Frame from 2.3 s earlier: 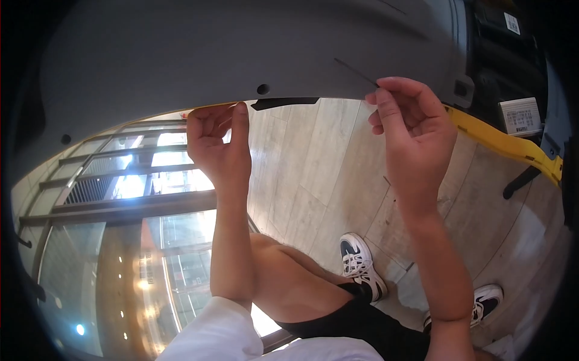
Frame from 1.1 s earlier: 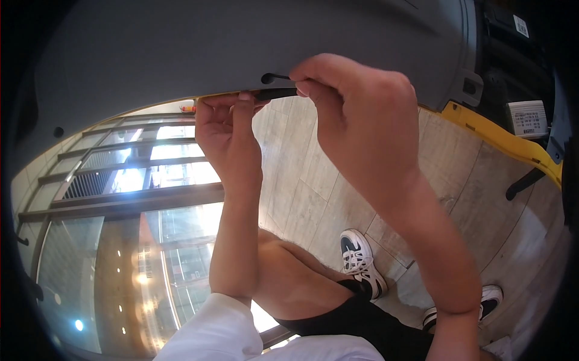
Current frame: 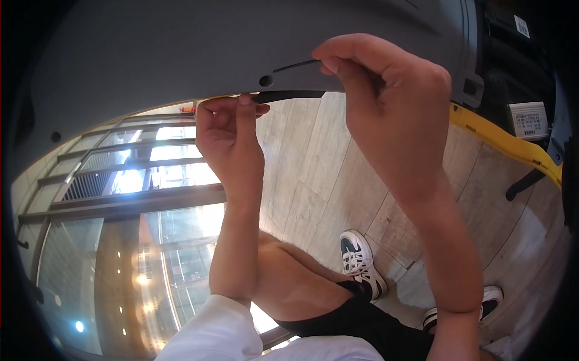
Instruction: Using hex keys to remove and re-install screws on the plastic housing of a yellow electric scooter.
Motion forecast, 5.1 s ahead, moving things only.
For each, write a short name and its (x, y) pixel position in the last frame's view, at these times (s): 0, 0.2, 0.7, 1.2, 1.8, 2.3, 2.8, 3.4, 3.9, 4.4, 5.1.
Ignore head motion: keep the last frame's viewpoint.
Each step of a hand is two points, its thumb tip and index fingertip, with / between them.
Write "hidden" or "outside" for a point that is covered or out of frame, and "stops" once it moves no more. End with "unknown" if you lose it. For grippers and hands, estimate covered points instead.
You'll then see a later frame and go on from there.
black hex key: (300, 64) (285, 79) (331, 60) (407, 106) (405, 104) hidden hidden (413, 96) (425, 98) (427, 100) (422, 102)
left hand: (245, 96)/(240, 100) (245, 95)/(240, 100) (243, 96)/(243, 95) (302, 97)/(307, 87) (310, 85)/(314, 90) (320, 85)/(310, 87) (371, 106)/(383, 116) (398, 77)/(407, 89) (409, 80)/(427, 97) (412, 82)/(431, 100) (414, 84)/(433, 97)
right hand: (338, 59)/(327, 56) (323, 79)/(313, 74) (367, 70)/(358, 58) (415, 121)/(414, 113) (414, 119)/(414, 121) (395, 113)/(410, 113) (390, 128)/(403, 119) (425, 78)/(422, 110) (432, 89)/(432, 110) (431, 94)/(428, 109) (435, 98)/(435, 112)

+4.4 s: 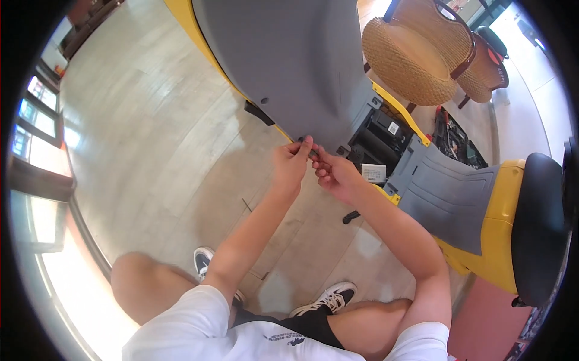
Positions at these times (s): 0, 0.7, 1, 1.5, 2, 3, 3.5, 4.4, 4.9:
left hand: (310, 138)/(315, 151) (308, 139)/(314, 150) (303, 138)/(310, 152) (305, 137)/(311, 150) (306, 138)/(312, 150) (306, 140)/(310, 150) (296, 140)/(302, 149) (281, 143)/(285, 145) (279, 141)/(284, 148)
right hand: (318, 148)/(311, 156) (316, 151)/(315, 158) (315, 154)/(316, 157) (316, 158)/(319, 158) (321, 143)/(316, 156) (307, 162)/(315, 158) (304, 160)/(308, 167) (326, 155)/(323, 158) (332, 155)/(330, 155)

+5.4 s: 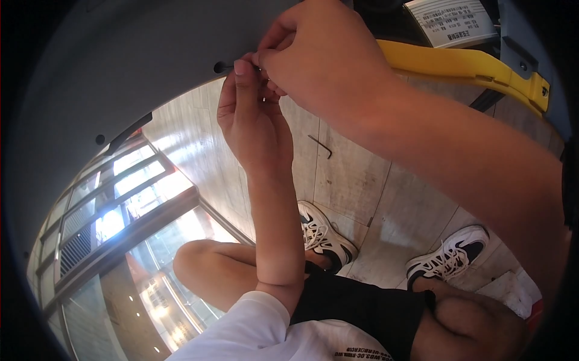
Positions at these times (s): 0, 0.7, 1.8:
black hex key: (255, 66) (247, 62) (221, 87)
left hand: (234, 64)/(256, 57) (234, 65)/(257, 59) (231, 74)/(175, 77)
right hand: (270, 48)/(276, 55) (272, 47)/(273, 55) (242, 68)/(231, 63)

